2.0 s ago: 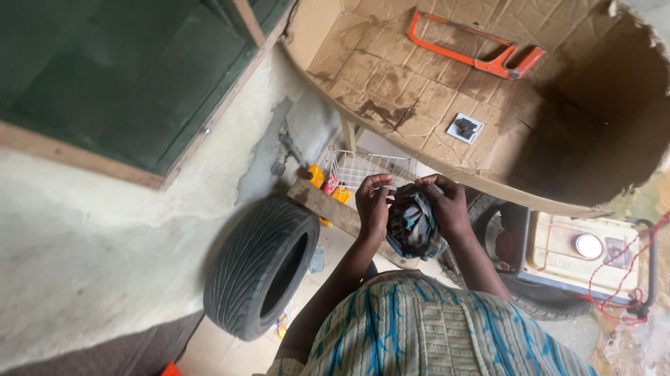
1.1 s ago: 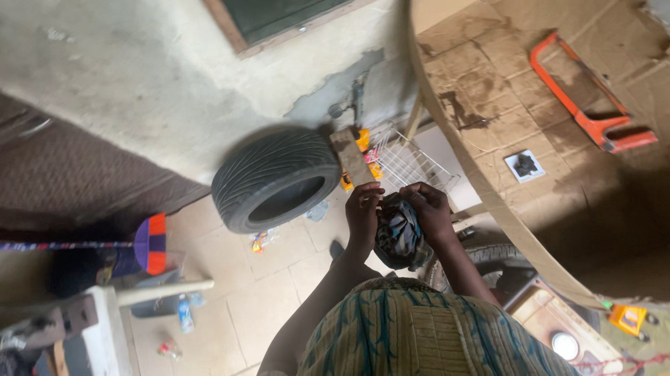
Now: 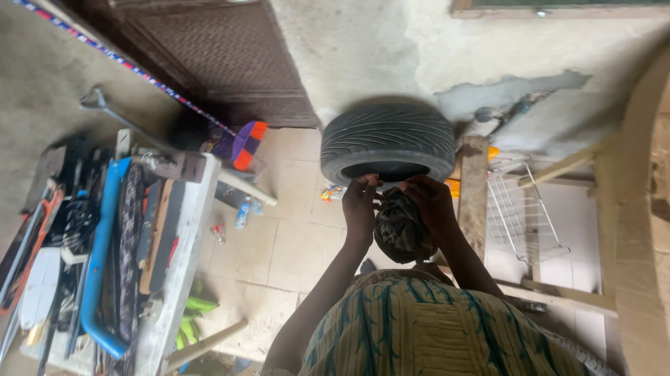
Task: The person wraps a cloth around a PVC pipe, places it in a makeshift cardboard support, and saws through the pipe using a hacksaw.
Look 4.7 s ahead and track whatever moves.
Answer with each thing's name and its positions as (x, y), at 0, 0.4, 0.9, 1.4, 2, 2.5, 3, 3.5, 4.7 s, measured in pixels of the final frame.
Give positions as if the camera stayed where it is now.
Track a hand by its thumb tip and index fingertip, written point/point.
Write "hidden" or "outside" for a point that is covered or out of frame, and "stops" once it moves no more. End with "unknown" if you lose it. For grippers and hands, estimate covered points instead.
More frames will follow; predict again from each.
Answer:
grey and blue patterned cloth: (401, 227) (375, 219) (370, 199) (343, 216) (247, 281) (208, 310) (168, 291) (131, 247) (12, 264)
left hand: (372, 178)/(376, 177) (338, 184)/(339, 178) (327, 180)/(325, 176) (297, 222)/(294, 217) (196, 292)/(194, 288) (161, 327)/(163, 323) (126, 318)/(129, 314) (96, 272)/(100, 269) outside
right hand: (404, 185)/(402, 186) (364, 179)/(366, 182) (347, 167)/(347, 170) (310, 195)/(310, 199) (209, 272)/(212, 274) (171, 303)/(175, 304) (129, 284)/(134, 286) (94, 240)/(99, 242) outside

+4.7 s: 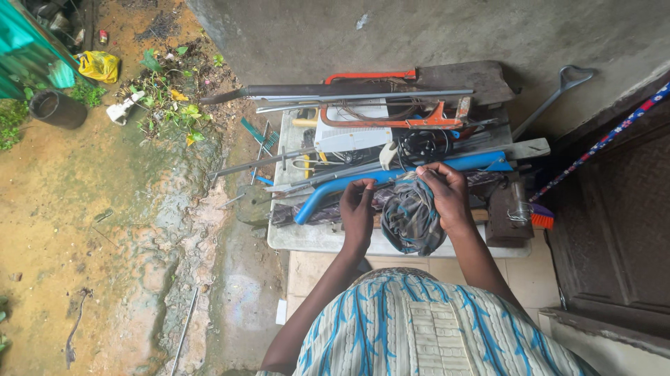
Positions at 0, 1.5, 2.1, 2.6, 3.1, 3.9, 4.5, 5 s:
grey and blue patterned cloth: (411, 216) (421, 151) (421, 161) (419, 161) (420, 161) (400, 155) (385, 172) (393, 159)
rusty orange hacksaw: (393, 117) (393, 117) (393, 117) (398, 120) (403, 119) (399, 126) (383, 131) (373, 128)
left hand: (371, 184)/(373, 184) (391, 111)/(390, 108) (395, 128)/(393, 109) (394, 121)/(391, 110) (396, 121)/(393, 106) (375, 150)/(381, 124) (365, 163)/(362, 151) (373, 175)/(366, 149)
right hand: (421, 171)/(418, 173) (417, 110)/(417, 113) (412, 120)/(413, 119) (410, 119)/(411, 119) (415, 124)/(420, 118) (395, 122)/(399, 111) (408, 122)/(410, 129) (379, 159)/(394, 137)

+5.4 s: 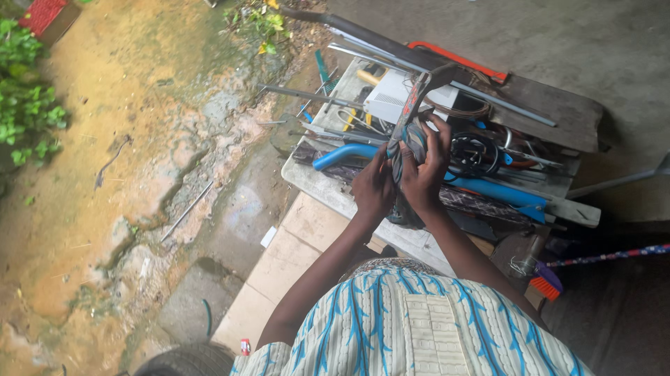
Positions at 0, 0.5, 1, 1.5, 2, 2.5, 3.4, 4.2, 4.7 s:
grey and blue patterned cloth: (408, 157) (364, 197) (281, 231) (246, 270) (246, 283) (271, 258) (237, 306) (203, 360) (184, 330)
rusty orange hacksaw: (406, 115) (339, 145) (258, 191) (223, 230) (207, 246) (207, 256) (190, 287) (165, 340) (155, 322)
left hand: (390, 163)/(387, 142) (339, 177)/(343, 172) (271, 219)/(274, 208) (239, 252)/(239, 237) (232, 266)/(222, 250) (230, 261)/(226, 251) (203, 299)/(215, 275) (178, 348)/(202, 320) (171, 326)/(191, 300)
right hand: (404, 143)/(419, 125) (359, 168)/(364, 155) (272, 219)/(277, 208) (225, 242)/(232, 229) (220, 261)/(218, 248) (239, 220)/(245, 207) (215, 293)/(206, 284) (185, 346)/(169, 343) (143, 317)/(136, 304)

